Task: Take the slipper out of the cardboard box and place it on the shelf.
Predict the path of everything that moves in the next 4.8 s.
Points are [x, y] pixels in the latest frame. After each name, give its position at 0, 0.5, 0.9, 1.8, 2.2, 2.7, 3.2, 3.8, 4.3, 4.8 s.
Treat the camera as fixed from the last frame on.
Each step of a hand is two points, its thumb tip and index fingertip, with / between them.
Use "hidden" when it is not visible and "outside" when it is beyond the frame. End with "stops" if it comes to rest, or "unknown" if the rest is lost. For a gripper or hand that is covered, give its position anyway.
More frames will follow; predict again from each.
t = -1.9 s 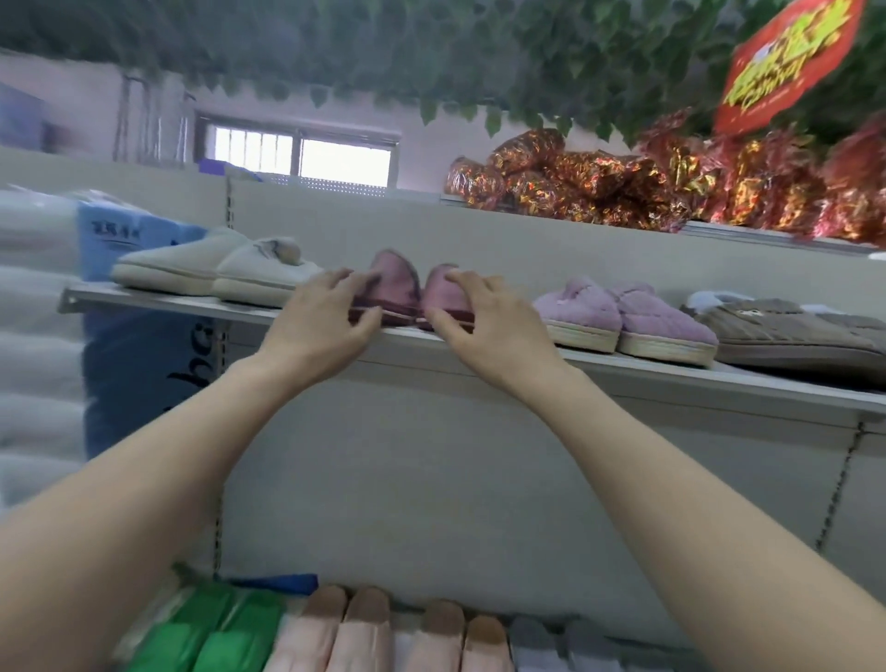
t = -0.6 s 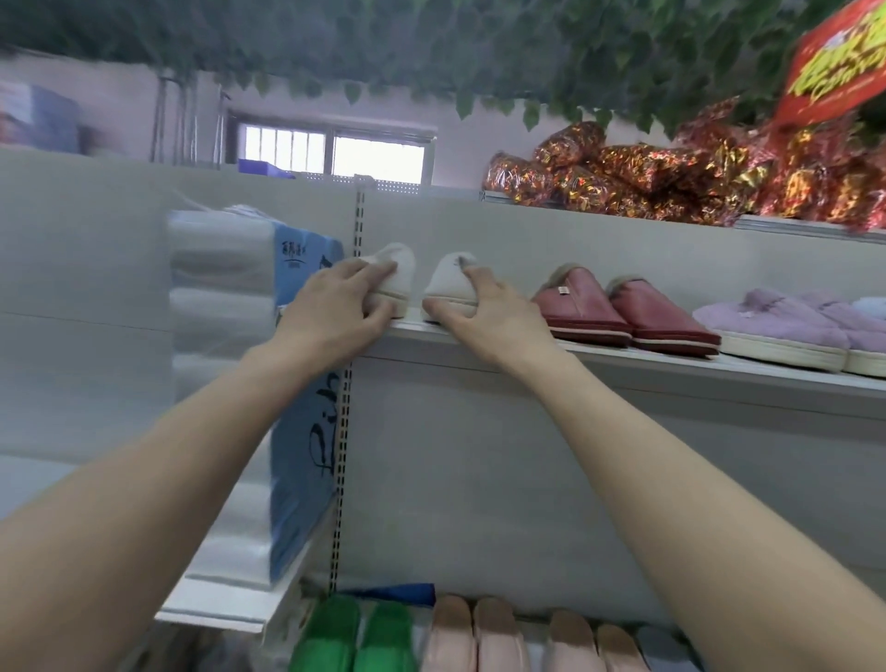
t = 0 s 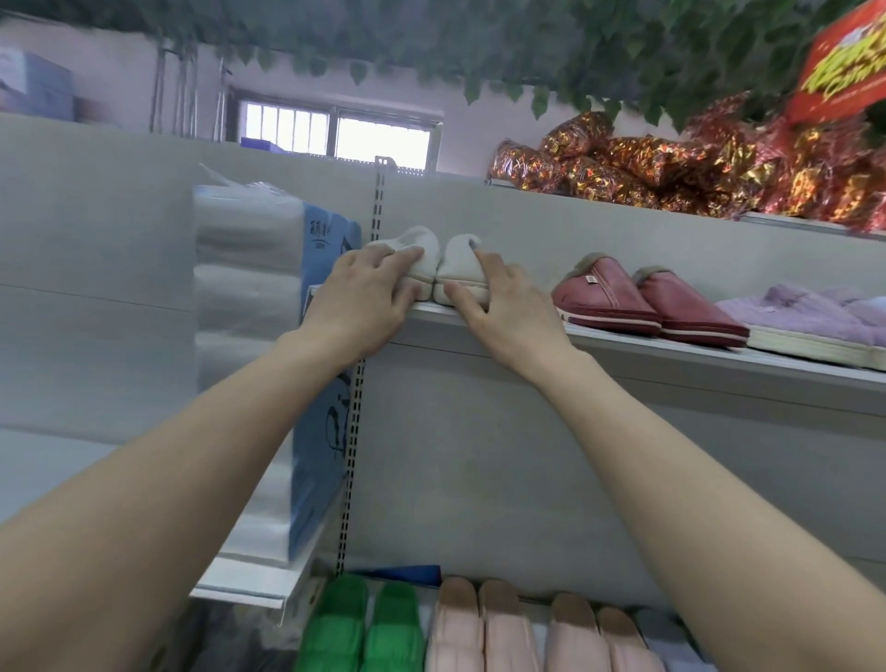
white plush slipper: [410, 263] [385, 281] hidden hidden hidden hidden hidden hidden hidden hidden
white plush slipper: [464, 270] [468, 289] hidden hidden hidden hidden hidden hidden hidden hidden
pink slide: [457, 626] [457, 626] [457, 626] [457, 626] [456, 649] [455, 666] [448, 655] [448, 655] [448, 655] hidden
pink slide: [508, 629] [508, 629] [508, 629] [508, 629] [504, 654] outside stops
small pink slide: [579, 635] [579, 635] [579, 635] [579, 635] [579, 635] [579, 635] outside outside stops
small pink slide: [629, 641] [629, 641] [629, 641] [629, 641] [629, 641] [629, 641] outside outside stops
gray ribbed slide: [671, 641] [671, 641] [671, 641] [671, 641] [671, 641] [671, 641] [671, 641] [671, 641] outside outside
left hand: [414, 279]/[418, 242] [383, 455]/[402, 417] outside outside/[378, 646] outside/[467, 604] outside/[477, 613] outside/[586, 633] outside/[652, 649] outside outside/[720, 670]
right hand: [450, 283]/[473, 239] [505, 459]/[501, 414] outside outside/[462, 631] outside/[496, 612] outside/[538, 626] outside/[634, 648] outside outside outside

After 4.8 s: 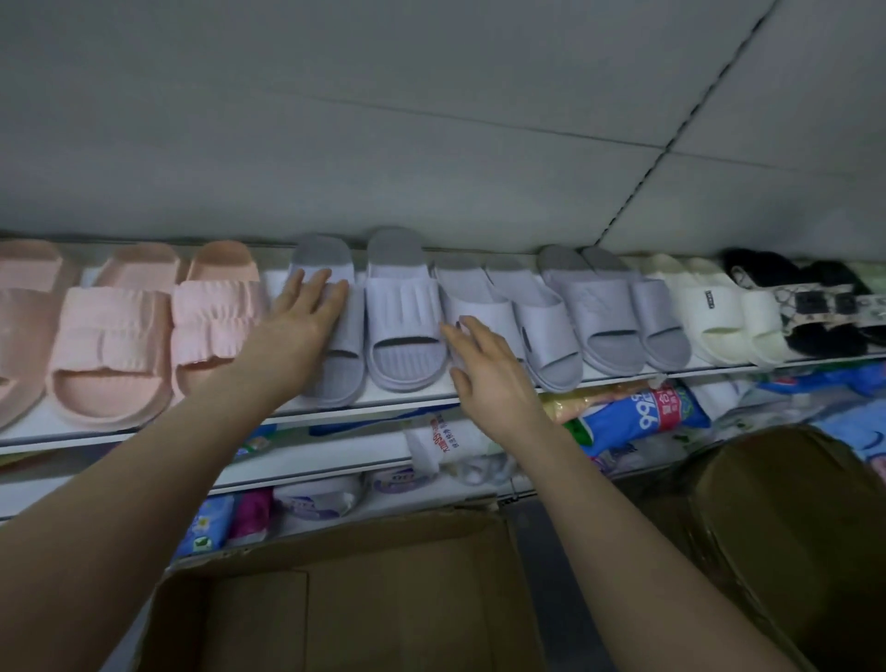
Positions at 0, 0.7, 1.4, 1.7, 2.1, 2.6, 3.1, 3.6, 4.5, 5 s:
gray ribbed slide: [327, 321] [301, 302] [301, 302] [301, 302] [301, 302] hidden hidden hidden hidden hidden
gray lettered slide: [595, 310] [595, 310] [595, 310] [600, 311] [590, 315] [577, 314] [577, 314] [577, 314] hidden hidden
gray lettered slide: [649, 310] [649, 310] [648, 299] [630, 311] [629, 313] [625, 307] [625, 307] [625, 307] [625, 307] hidden
cream ribbed slide: [753, 313] [753, 313] [753, 313] [753, 313] [753, 313] [742, 312] [738, 309] [728, 299] stops
black slide with patterned beige strap: [842, 305] [842, 305] [842, 305] [842, 305] [842, 305] [842, 305] [842, 305] [835, 304] [832, 309] [819, 310]
left hand: [306, 348]/[334, 282] [479, 338]/[499, 285] [548, 351]/[559, 290] [611, 326]/[616, 267] [601, 333]/[614, 274] [729, 331]/[727, 274] [705, 341]/[711, 291] [808, 335]/[814, 286] [806, 328]/[817, 277] [882, 331]/outside
right hand: [459, 369]/[447, 323] [550, 350]/[546, 286] [668, 338]/[671, 280] [669, 334]/[660, 268] [671, 331]/[671, 270] [763, 341]/[761, 286] [771, 329]/[763, 280] [851, 328]/[863, 283] [875, 324]/[883, 285] outside

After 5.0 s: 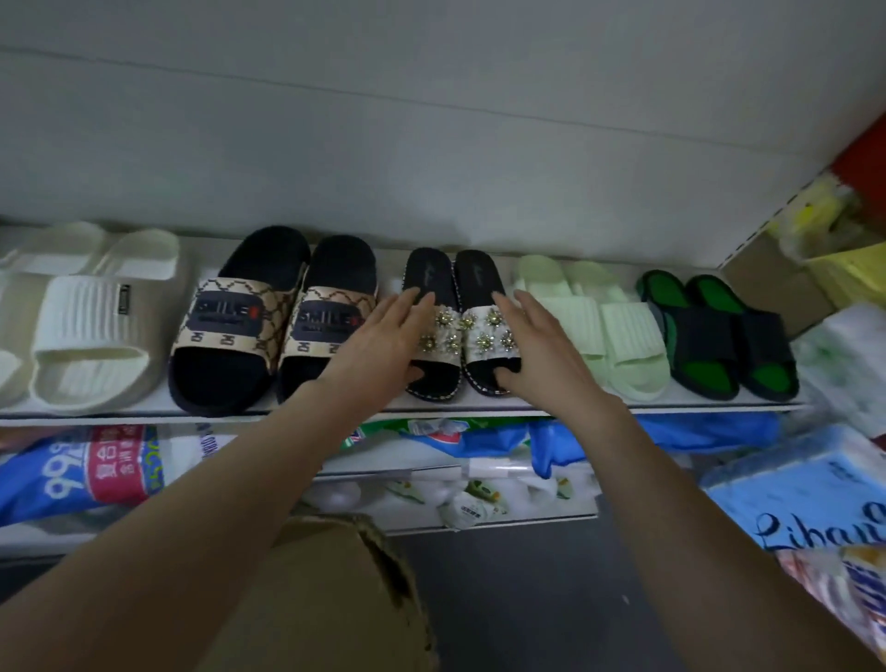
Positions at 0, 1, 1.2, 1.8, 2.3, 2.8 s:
pale green slide: [623, 330] [624, 326] [624, 330] [659, 327] stops
black and green slide: [689, 334] [689, 334] [689, 334] [689, 334] [704, 333] [718, 318]
black and green slide: [750, 338] [750, 338] [750, 338] [762, 332] [746, 335] [788, 330]
left hand: [419, 369]/[429, 289] [541, 374]/[553, 307] [564, 354]/[584, 284] [650, 349]/[667, 285] [696, 353]/[717, 293] [609, 365]/[599, 305]
right hand: [497, 371]/[501, 294] [634, 372]/[639, 305] [635, 367]/[620, 295] [727, 349]/[732, 287] [746, 336]/[750, 305] [679, 346]/[676, 309]

